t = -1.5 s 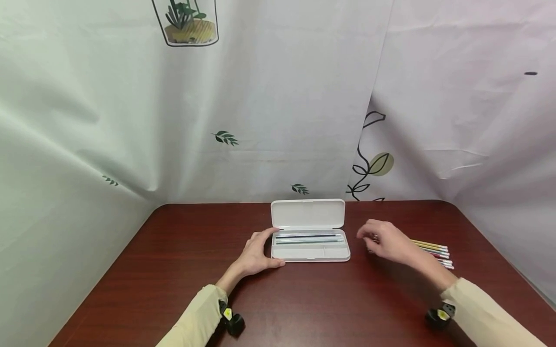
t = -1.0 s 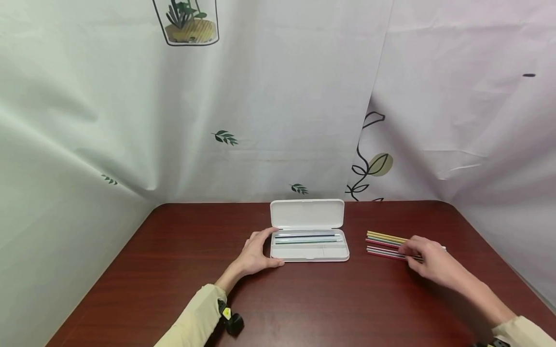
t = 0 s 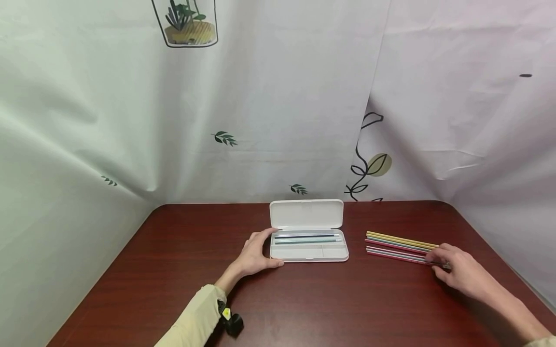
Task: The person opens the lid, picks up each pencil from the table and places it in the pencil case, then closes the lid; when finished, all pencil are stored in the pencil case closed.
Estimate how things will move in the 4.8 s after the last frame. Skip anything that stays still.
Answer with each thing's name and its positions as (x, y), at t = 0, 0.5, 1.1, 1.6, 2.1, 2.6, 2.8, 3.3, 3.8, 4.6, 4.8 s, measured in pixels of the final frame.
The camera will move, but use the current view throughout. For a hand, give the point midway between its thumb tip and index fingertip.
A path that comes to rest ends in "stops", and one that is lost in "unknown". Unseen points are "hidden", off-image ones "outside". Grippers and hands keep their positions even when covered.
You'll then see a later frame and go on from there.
pink pencil: (408, 260) (408, 260) (408, 261) (408, 262) (408, 263) (396, 254) (387, 251) (367, 245) (347, 240) (325, 239) (319, 238)
right hand: (431, 268) (431, 268) (432, 269) (433, 271) (431, 272) (418, 264) (410, 260) (389, 252) (368, 247) (346, 243) (341, 242)

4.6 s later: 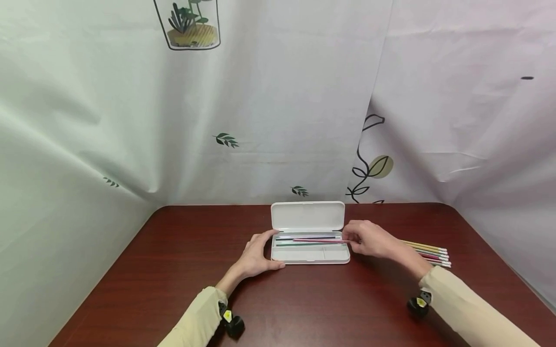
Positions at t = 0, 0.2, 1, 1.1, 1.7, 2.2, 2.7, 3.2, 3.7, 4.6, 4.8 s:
pink pencil: (326, 241) (320, 240) (311, 242) stops
right hand: (347, 244) (342, 244) (332, 244) (330, 245) (329, 244) (368, 245) (418, 263) (427, 266) stops

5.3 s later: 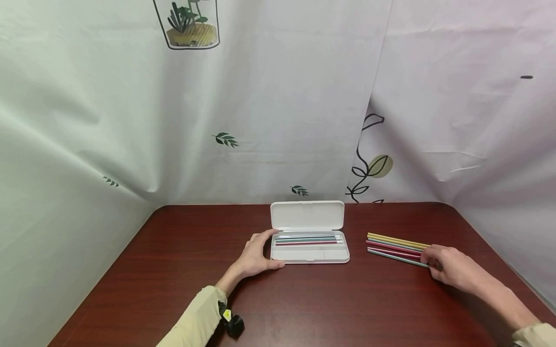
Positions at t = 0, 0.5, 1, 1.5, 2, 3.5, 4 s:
teal pencil: (407, 260) (399, 255) (373, 244) (350, 239) (332, 239) (309, 243) (308, 240)
right hand: (429, 269) (420, 263) (397, 253) (371, 244) (353, 242) (326, 244) (323, 246)

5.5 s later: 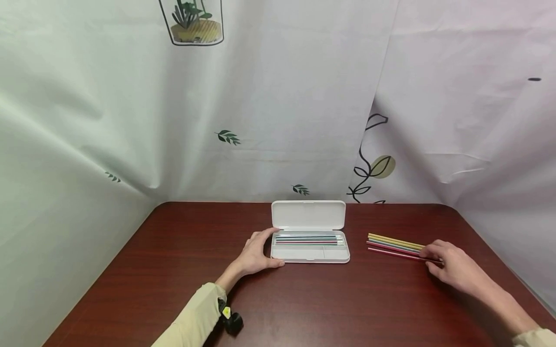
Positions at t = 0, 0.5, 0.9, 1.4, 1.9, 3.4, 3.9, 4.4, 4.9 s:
pink pencil: (407, 256) (407, 256) (407, 256) (407, 258) (406, 257) (350, 240) (326, 238) (312, 238) (309, 241)
right hand: (424, 264) (425, 265) (425, 265) (426, 266) (424, 265) (367, 245) (349, 243) (336, 240) (328, 241)

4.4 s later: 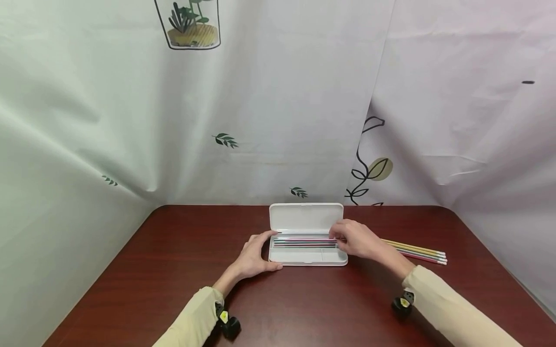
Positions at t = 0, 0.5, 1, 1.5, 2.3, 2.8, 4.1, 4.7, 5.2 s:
right hand: (333, 242) (326, 244) (321, 246) (322, 246) (392, 253) (422, 262) (426, 264) (423, 265) (421, 264)

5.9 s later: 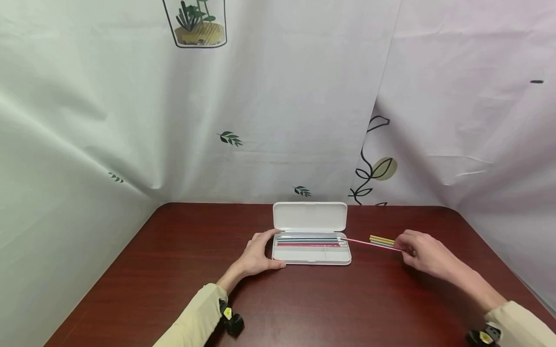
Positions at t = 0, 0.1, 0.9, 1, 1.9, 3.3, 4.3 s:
pink pencil: (379, 245) (375, 244) (339, 239) (334, 239) (313, 239) stops
right hand: (400, 255) (398, 253) (361, 245) (358, 245) (337, 243) (358, 237) (433, 261)

